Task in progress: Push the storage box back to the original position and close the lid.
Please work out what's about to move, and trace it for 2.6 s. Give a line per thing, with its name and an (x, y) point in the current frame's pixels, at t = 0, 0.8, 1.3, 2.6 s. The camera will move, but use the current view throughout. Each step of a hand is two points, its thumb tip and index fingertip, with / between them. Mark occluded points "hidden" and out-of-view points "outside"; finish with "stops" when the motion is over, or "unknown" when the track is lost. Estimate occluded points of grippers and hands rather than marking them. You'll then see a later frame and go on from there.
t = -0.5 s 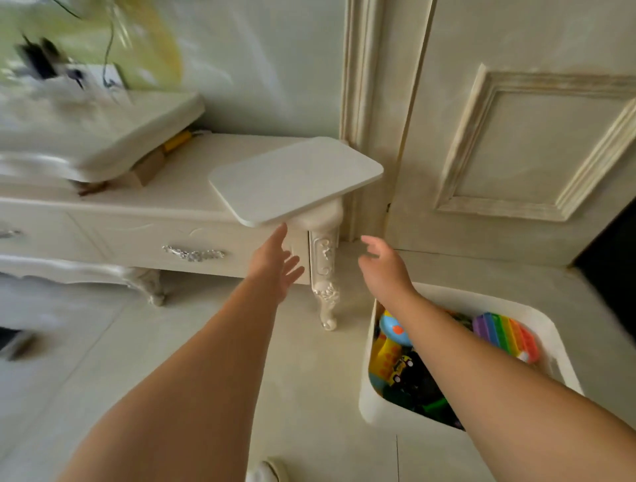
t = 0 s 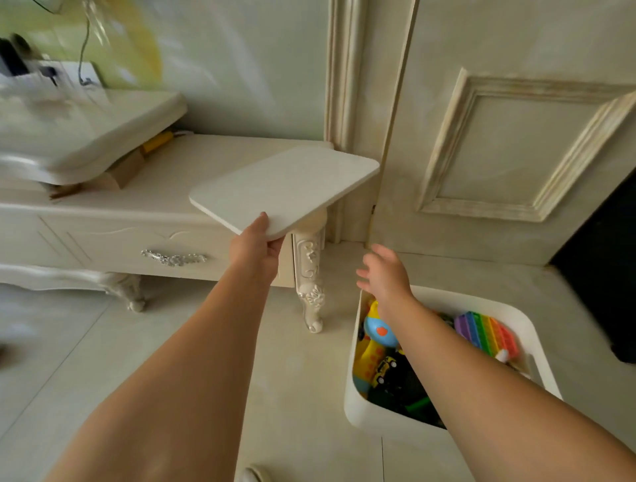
white rectangular plastic lid: (285, 190) (449, 341) (457, 357) (426, 247)
white storage box with toys: (452, 368) (452, 368) (452, 368) (430, 286)
left hand: (267, 216)/(266, 217) (380, 350)/(363, 339) (369, 351)/(360, 359) (370, 261)/(365, 269)
right hand: (370, 260)/(371, 245) (544, 393)/(554, 414) (547, 399)/(574, 424) (491, 267)/(500, 276)

